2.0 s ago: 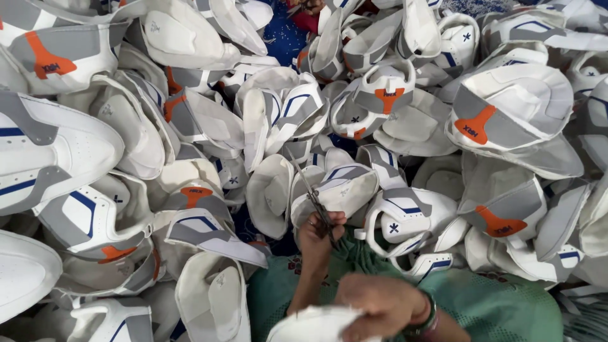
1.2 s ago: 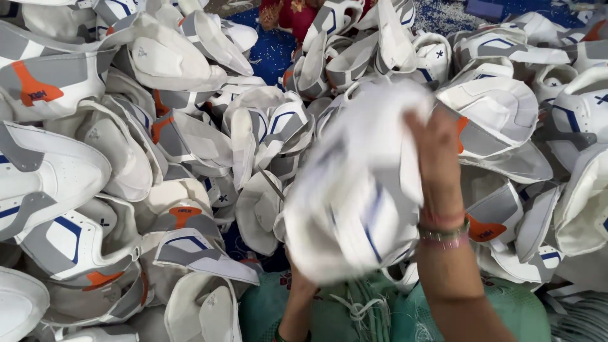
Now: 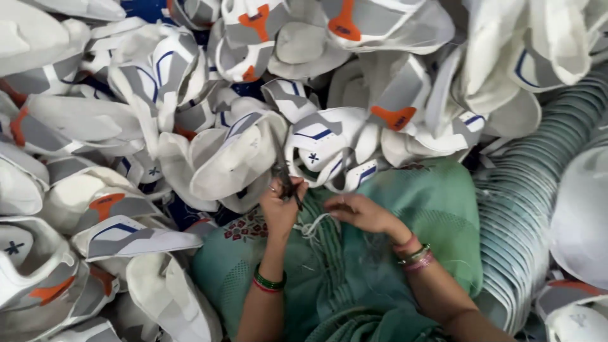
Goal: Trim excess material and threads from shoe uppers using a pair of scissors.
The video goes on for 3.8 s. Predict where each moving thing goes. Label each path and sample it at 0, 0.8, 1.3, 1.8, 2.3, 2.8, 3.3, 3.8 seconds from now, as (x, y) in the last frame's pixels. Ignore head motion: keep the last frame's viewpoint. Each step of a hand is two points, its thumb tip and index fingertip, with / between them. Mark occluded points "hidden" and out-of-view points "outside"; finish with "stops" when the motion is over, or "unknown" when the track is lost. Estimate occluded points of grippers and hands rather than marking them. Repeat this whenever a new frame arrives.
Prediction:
metal scissors: (283, 171) (278, 163) (267, 165) (273, 163) (255, 168) (397, 226) (409, 214) (415, 211)
white and grey shoe upper: (331, 141) (331, 141) (331, 141) (328, 138) (462, 95) (536, 147) (563, 152) (587, 224)
left hand: (302, 183)/(295, 181) (304, 180)/(296, 179) (299, 178)/(290, 180) (298, 178)/(290, 176) (279, 177)/(271, 177) (396, 259)/(400, 245) (408, 252)/(406, 244) (400, 239)/(403, 230)
right hand: (335, 216)/(327, 205) (306, 161)/(308, 132) (343, 188)/(340, 172) (339, 176)/(337, 161) (397, 141)/(398, 130) (484, 206)/(478, 200) (518, 257)/(500, 252) (587, 231)/(549, 230)

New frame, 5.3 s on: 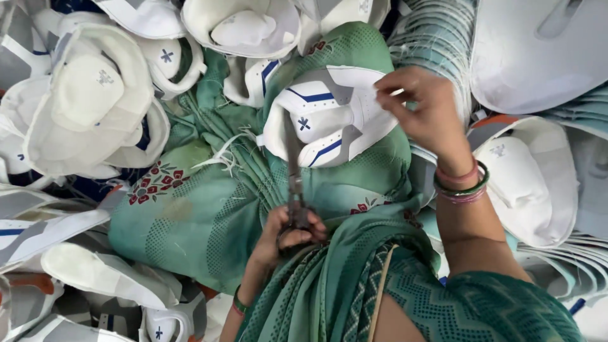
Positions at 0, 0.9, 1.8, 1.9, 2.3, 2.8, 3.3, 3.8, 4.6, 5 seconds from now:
metal scissors: (295, 185) (326, 171) (312, 181) (316, 180) (313, 186) (292, 181) (222, 164) (285, 100) (276, 114) (287, 124)
white and grey shoe upper: (331, 116) (328, 118) (324, 110) (323, 112) (324, 113) (328, 117) (404, 78) (371, 79) (372, 75) (378, 76)
left hand: (306, 227)/(306, 215) (314, 215)/(322, 212) (290, 223)/(303, 221) (294, 220)/(307, 218) (299, 232)/(307, 225) (300, 233)/(305, 222) (292, 189)/(271, 164) (311, 127)/(300, 120) (240, 128)/(239, 109) (252, 135)/(252, 122)
right hand: (379, 97)/(378, 86) (357, 116)/(358, 110) (349, 122)/(349, 116) (349, 124)/(350, 118) (352, 117)/(354, 113) (405, 84)/(426, 62) (393, 98)/(376, 79) (423, 77)/(427, 61) (349, 86)/(349, 85) (366, 76)/(362, 75)

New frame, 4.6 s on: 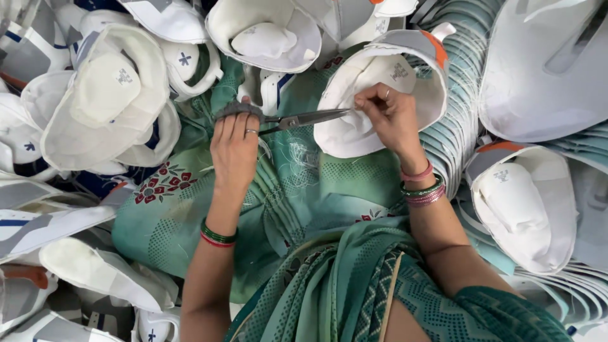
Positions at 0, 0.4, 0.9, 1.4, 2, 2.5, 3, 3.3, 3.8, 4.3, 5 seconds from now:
metal scissors: (288, 122) (298, 132) (298, 137) (299, 84) (147, 177) (209, 188) (169, 205) (198, 195) (199, 158) (244, 125) (327, 162)
white and grey shoe upper: (383, 92) (388, 93) (385, 96) (387, 105) (238, 93) (225, 68) (226, 33) (225, 36) (267, 103) (265, 87) (323, 115)
left hand: (252, 132)/(253, 114) (263, 140)/(264, 127) (261, 148)/(264, 133) (335, 122)/(319, 113) (216, 184)/(194, 180) (235, 243)/(226, 215) (225, 228)/(212, 214) (226, 221)/(191, 209) (238, 181)/(222, 188) (288, 171)/(274, 165) (338, 219)/(340, 198)
right hand: (359, 100)/(360, 99) (377, 93)/(373, 92) (369, 95)/(368, 97) (380, 188)/(369, 179) (272, 92)/(246, 82) (254, 79)/(235, 65) (261, 54)/(241, 42) (262, 64)/(245, 46) (293, 101)/(293, 66) (292, 185)/(279, 145) (366, 91)/(366, 86)

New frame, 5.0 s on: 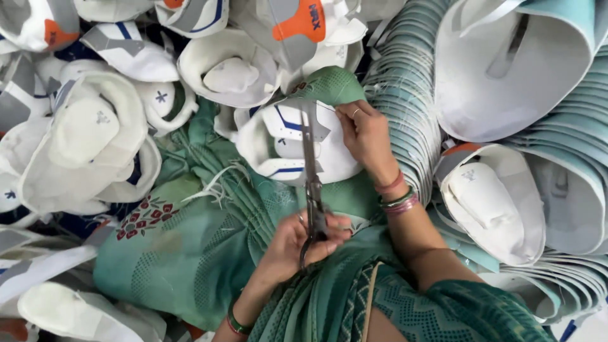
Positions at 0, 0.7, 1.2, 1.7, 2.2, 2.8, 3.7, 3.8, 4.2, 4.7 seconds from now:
metal scissors: (313, 185) (321, 173) (314, 172) (183, 213) (158, 215) (65, 270) (147, 248) (172, 247) (217, 243) (228, 255)
white and grey shoe upper: (304, 141) (293, 135) (292, 133) (261, 146) (234, 162) (145, 180) (192, 116) (197, 101) (196, 113) (198, 124)
left hand: (329, 239)/(329, 219) (324, 224)/(334, 219) (328, 223)/(334, 215) (246, 216)/(233, 209) (229, 214)/(214, 207) (144, 246)/(131, 275) (187, 263)/(167, 254) (208, 278)/(181, 263) (236, 284)/(226, 266) (247, 296)/(242, 278)
right hand: (341, 115)/(340, 110) (341, 112)/(341, 110) (354, 99)/(353, 93) (281, 158)/(275, 131) (295, 89)/(265, 84) (207, 215)/(189, 175) (215, 165)/(208, 150) (213, 163)/(207, 142) (226, 173)/(218, 150) (229, 176)/(219, 153)

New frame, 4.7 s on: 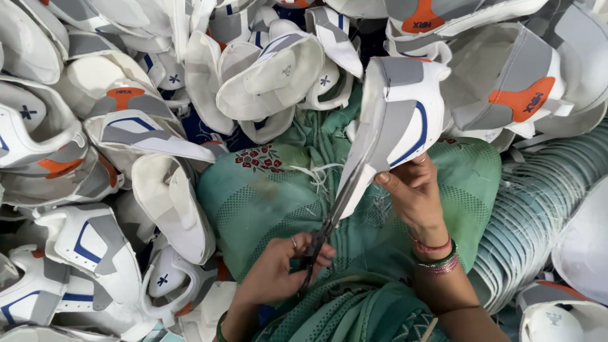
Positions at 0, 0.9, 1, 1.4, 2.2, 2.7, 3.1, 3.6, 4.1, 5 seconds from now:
metal scissors: (326, 228) (320, 199) (318, 196) (296, 204) (157, 200) (338, 209) (390, 222) (382, 208) (389, 208) (348, 186)
white and grey shoe upper: (394, 123) (400, 123) (388, 127) (334, 177) hidden hidden hidden hidden hidden hidden
white and grey shoe upper: (270, 76) (270, 76) (270, 76) (270, 76) (265, 76) (428, 111) (499, 131) (535, 158) (551, 180) (448, 184)
left hand: (318, 269)/(324, 253) (312, 236)/(305, 216) (314, 236)/(308, 217) (320, 227)/(303, 214) (221, 210)/(207, 199) (341, 256)/(345, 238) (368, 278)/(389, 268) (382, 258)/(390, 248) (384, 260)/(392, 250) (335, 207)/(337, 192)
right hand: (380, 173)/(390, 152) (371, 171)/(383, 158) (365, 175)/(376, 162) (355, 196)/(353, 185) (270, 66)/(264, 78) (462, 134)/(467, 96) (532, 169)/(561, 143) (571, 193)/(601, 172) (593, 216)/outside (499, 195)/(503, 183)

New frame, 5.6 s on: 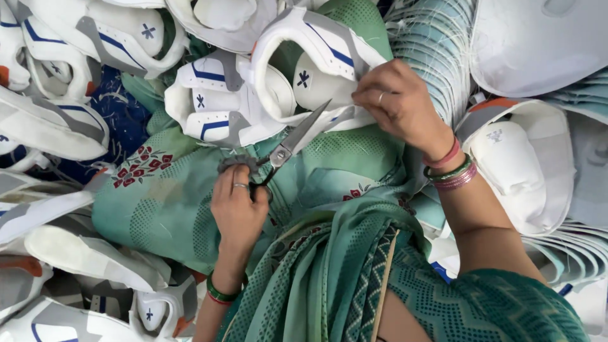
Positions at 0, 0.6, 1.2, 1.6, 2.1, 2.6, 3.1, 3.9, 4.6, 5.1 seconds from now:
metal scissors: (280, 155) (285, 130) (299, 125) (280, 125) (295, 164) (285, 153) (260, 170) (296, 123) (278, 129) (291, 128)
white and grey shoe upper: (318, 71) (308, 76) (311, 77) (314, 71) (302, 73) (306, 72) (392, 65) (378, 50) (383, 54) (374, 56)
left hand: (255, 186)/(245, 166) (238, 158)/(233, 132) (246, 141)/(244, 125) (231, 165)/(227, 147) (273, 199)/(268, 181) (253, 185)/(248, 168) (300, 177)/(272, 156) (266, 145)/(254, 119) (251, 161)/(245, 141) (261, 156)/(256, 138)
right hand: (363, 107)/(354, 98) (366, 77)/(365, 73) (378, 85)/(377, 82) (367, 105)/(371, 80) (350, 105)/(351, 101) (415, 70)/(423, 58) (367, 112)/(369, 84) (354, 79)/(349, 71) (358, 103)/(353, 91) (354, 79)/(357, 75)

